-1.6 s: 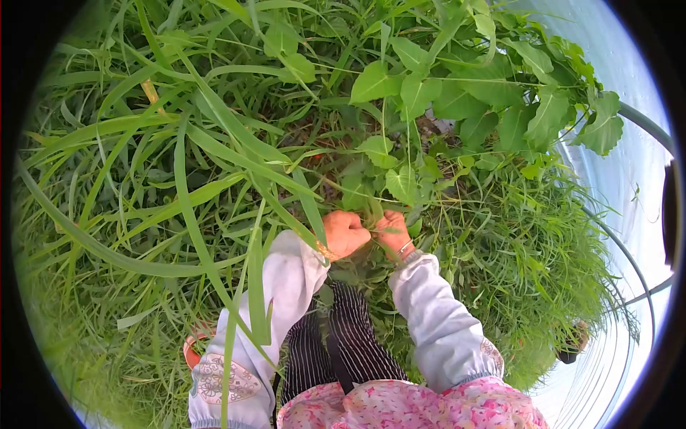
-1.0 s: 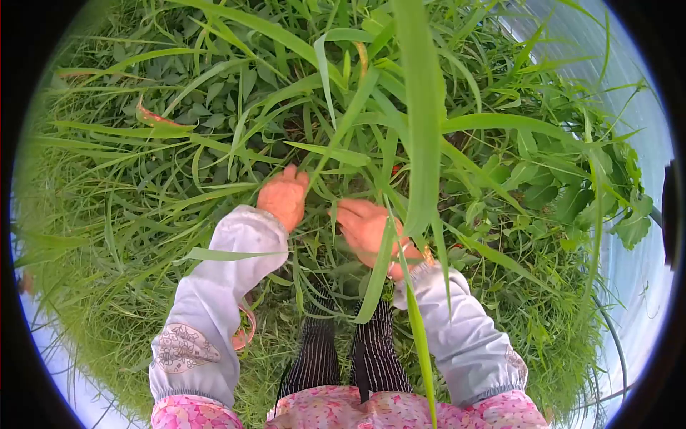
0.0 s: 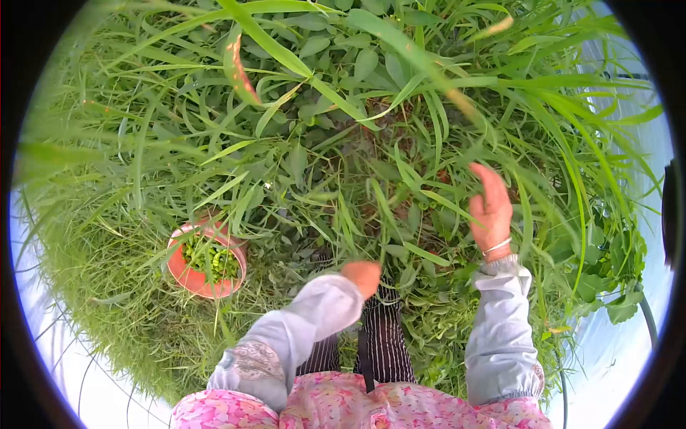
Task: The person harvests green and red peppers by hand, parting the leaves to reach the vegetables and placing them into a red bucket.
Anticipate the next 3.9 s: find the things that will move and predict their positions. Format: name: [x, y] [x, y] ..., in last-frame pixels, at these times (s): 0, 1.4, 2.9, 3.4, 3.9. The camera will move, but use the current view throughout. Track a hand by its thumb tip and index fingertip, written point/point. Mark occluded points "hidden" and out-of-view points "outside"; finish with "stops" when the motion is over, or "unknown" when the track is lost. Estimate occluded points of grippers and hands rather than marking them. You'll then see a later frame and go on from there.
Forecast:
left hand: [373, 278]/[372, 274] [441, 327]/[441, 318] [288, 188]/[286, 171] [303, 183]/[299, 172] [397, 249]/[402, 240]
right hand: [477, 199]/[475, 168] [376, 243]/[363, 237] [334, 113]/[327, 104] [329, 175]/[325, 173] [336, 205]/[333, 201]

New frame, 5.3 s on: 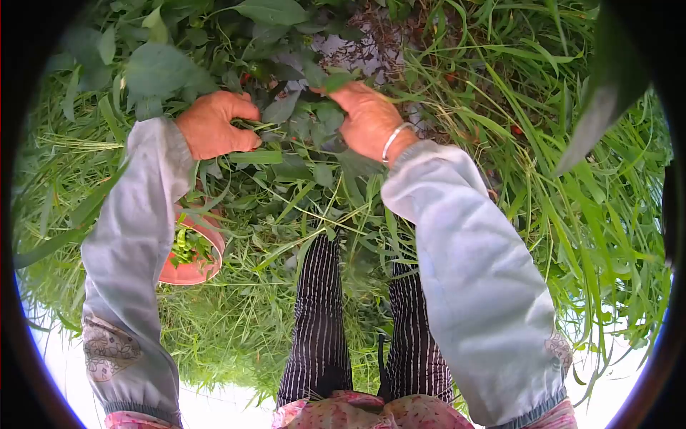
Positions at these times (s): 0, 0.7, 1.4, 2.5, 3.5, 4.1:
handful of mostly red peppers: hidden [247, 131] [234, 131] hidden [371, 228] hidden
left hand: [256, 147]/[257, 131] [252, 125]/[254, 113] [231, 119]/[240, 104] [266, 139]/[282, 126] [285, 117]/[288, 111] [301, 100]/[293, 102]
right hand: [351, 114]/[332, 95] [406, 217]/[398, 214] [276, 78]/[281, 46] [293, 155]/[287, 125] [376, 211]/[362, 173] [281, 131]/[290, 111]

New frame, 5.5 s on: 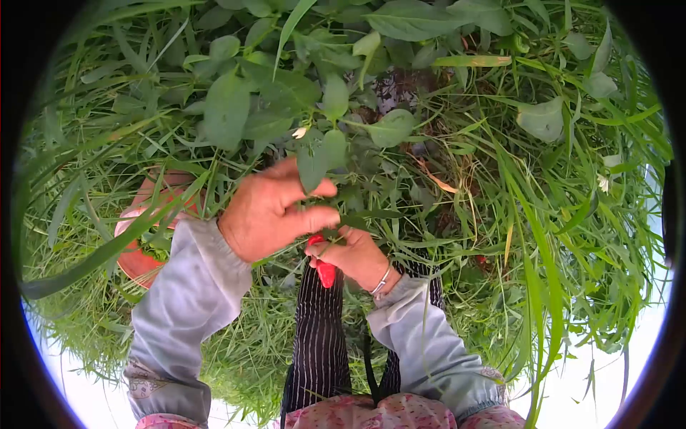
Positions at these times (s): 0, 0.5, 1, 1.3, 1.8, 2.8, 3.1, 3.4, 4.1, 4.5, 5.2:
handful of mostly red peppers: [323, 263] [322, 269] [322, 230] [311, 239] [310, 223] [325, 251] [322, 248] [318, 244] [310, 236] [305, 248] [311, 250]
left hand: [324, 211]/[329, 185] [313, 228]/[314, 218] [323, 175]/[334, 159] [351, 127]/[352, 113] [325, 160]/[330, 146] [315, 193]/[310, 190] [314, 147]/[311, 150] [297, 104]/[296, 96] [303, 121]/[302, 108] [299, 112]/[301, 98] [287, 108]/[287, 103]
right hand: [313, 249]/[309, 233] [305, 246]/[308, 197] [323, 236]/[325, 195] [315, 245]/[309, 224] [313, 228]/[305, 205] [296, 228]/[291, 220] [307, 247]/[301, 244] [298, 254]/[296, 237] [301, 250]/[292, 240] [293, 262]/[285, 247] [303, 261]/[297, 249]

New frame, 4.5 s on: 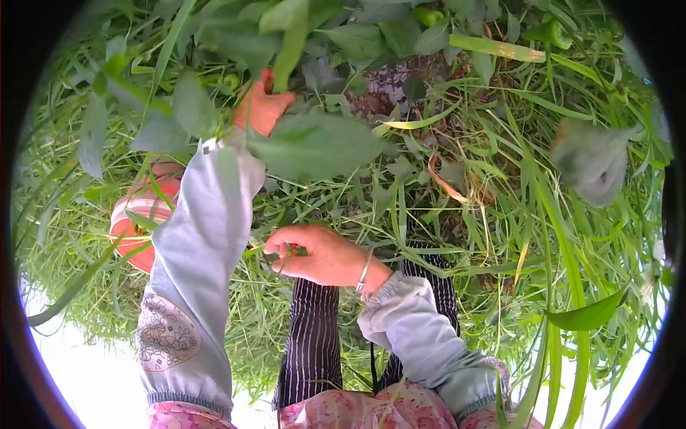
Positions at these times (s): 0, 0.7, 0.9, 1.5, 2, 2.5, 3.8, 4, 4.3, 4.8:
handful of mostly red peppers: [292, 251] [277, 252] [278, 256] [297, 243] [293, 235] hidden hidden hidden [263, 229] [206, 250]
left hand: [297, 96]/[301, 80] [277, 93]/[280, 87] [301, 161]/[303, 150] [315, 242]/[313, 235] [314, 227]/[315, 220] [353, 184]/[351, 183] [343, 176]/[339, 171] [344, 193]/[341, 187] [293, 228]/[290, 210] [284, 246]/[259, 211]
right hand: [277, 266]/[270, 249] [292, 261]/[287, 246] [299, 264]/[292, 253] [315, 256]/[315, 237] [317, 254]/[323, 253] [340, 273]/[333, 264] [346, 237]/[347, 220] [337, 196]/[337, 182] [337, 176]/[320, 169] [264, 218]/[253, 195]

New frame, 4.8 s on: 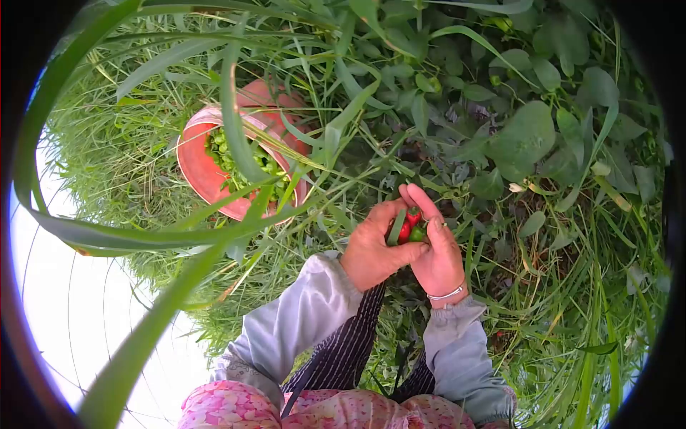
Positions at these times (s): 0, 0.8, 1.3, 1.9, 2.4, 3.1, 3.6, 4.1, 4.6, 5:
handful of mostly red peppers: [408, 225] hidden hidden [222, 146] stops
left hand: [420, 248]/[408, 205] [230, 184]/[220, 163] [411, 294]/[408, 282] [326, 223]/[316, 201] [323, 226]/[306, 209] [568, 200]/[608, 143] [546, 265]/[565, 246] [441, 113]/[427, 102] [419, 121]/[419, 122] [387, 96]/[385, 79]
right hand: [434, 218]/[413, 188] [390, 225]/[387, 197] [408, 219]/[413, 190] [400, 225]/[402, 203] [385, 238]/[385, 210] [448, 204]/[439, 190] [538, 216]/[520, 178] [529, 206]/[510, 175] [506, 219]/[502, 184] [508, 209]/[492, 180]

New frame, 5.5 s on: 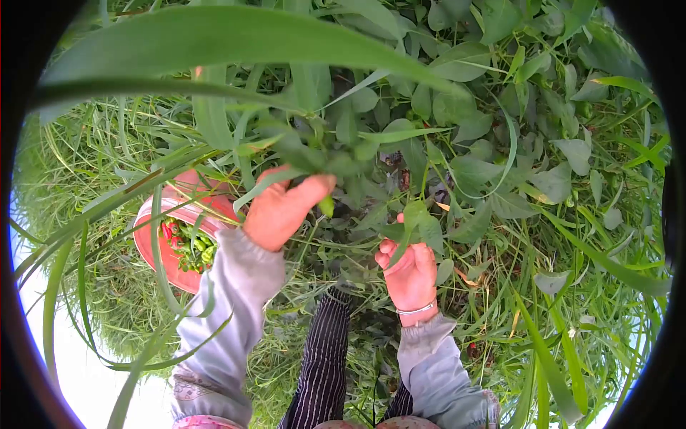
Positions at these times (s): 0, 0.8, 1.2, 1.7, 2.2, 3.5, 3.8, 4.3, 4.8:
small green pepper: [417, 86] [417, 86] [417, 86] [417, 86] [417, 86] [417, 86] [431, 113] [369, 210] [298, 312]
left hand: [329, 185]/[325, 181] [200, 263]/[194, 253] [342, 313]/[337, 306] [430, 155]/[431, 136] [458, 210]/[440, 200] [414, 138]/[410, 136] [423, 123]/[416, 102] [444, 145]/[435, 145] [304, 324]/[291, 299]
right hand: [427, 245]/[405, 220] [346, 172]/[331, 147] [487, 167]/[488, 138] [499, 167]/[498, 145] [486, 170]/[484, 153] [489, 170]/[485, 161] [498, 165]/[492, 151] [512, 129]/[506, 117] [502, 133]/[501, 117]

